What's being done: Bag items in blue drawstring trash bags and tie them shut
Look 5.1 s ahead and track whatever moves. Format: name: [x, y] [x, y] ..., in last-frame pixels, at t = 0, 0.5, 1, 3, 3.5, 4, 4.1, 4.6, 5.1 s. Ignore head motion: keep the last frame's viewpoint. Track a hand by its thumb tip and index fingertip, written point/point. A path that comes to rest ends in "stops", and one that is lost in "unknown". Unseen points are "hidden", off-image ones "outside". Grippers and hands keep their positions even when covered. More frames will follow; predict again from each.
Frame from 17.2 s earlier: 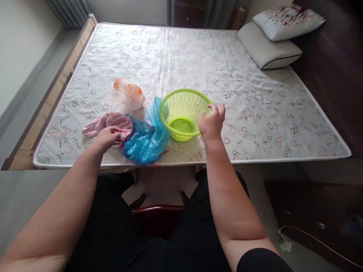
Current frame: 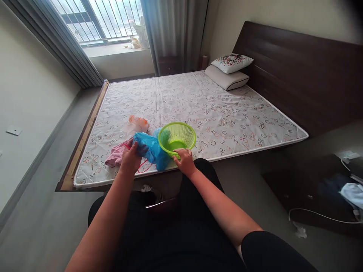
green plastic mesh basket: [177, 140] [180, 137] [180, 137] [180, 137] [180, 137] [180, 137] [180, 137] [179, 136] [167, 150]
blue drawstring trash bag: [150, 149] [150, 148] [151, 156] [180, 125] [184, 137] [177, 143] [176, 144] [175, 149] [165, 161]
left hand: [138, 141]/[137, 138] [144, 144]/[142, 134] [137, 156]/[133, 154] unknown
right hand: [173, 157]/[171, 152] [160, 159]/[161, 151] [172, 144]/[174, 144] [204, 120]/[205, 121] [197, 134]/[196, 135] [197, 138]/[200, 140] [195, 140]/[199, 141] [192, 148]/[193, 144] [183, 154]/[183, 150]

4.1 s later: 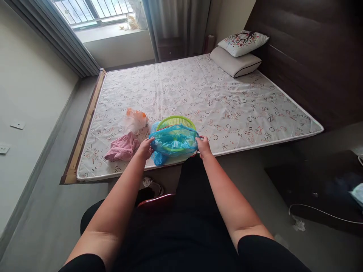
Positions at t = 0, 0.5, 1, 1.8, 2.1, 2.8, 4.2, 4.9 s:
green plastic mesh basket: [176, 134] [175, 136] [164, 151] [156, 164] [159, 167] [161, 168] [161, 170] [163, 159]
blue drawstring trash bag: [174, 141] [173, 146] [163, 159] [155, 163] [158, 168] [161, 167] [161, 170] [163, 160]
left hand: [157, 138]/[154, 138] [160, 148]/[157, 146] [143, 164]/[139, 157] [140, 143]/[143, 145] [146, 145]/[147, 148] [146, 146]/[147, 150] stops
right hand: [195, 136]/[199, 137] [191, 144]/[193, 140] [182, 151]/[182, 146] [171, 154]/[174, 150] [168, 154]/[171, 146] [177, 144]/[176, 145] [174, 151]/[176, 152] [173, 142]/[176, 142]

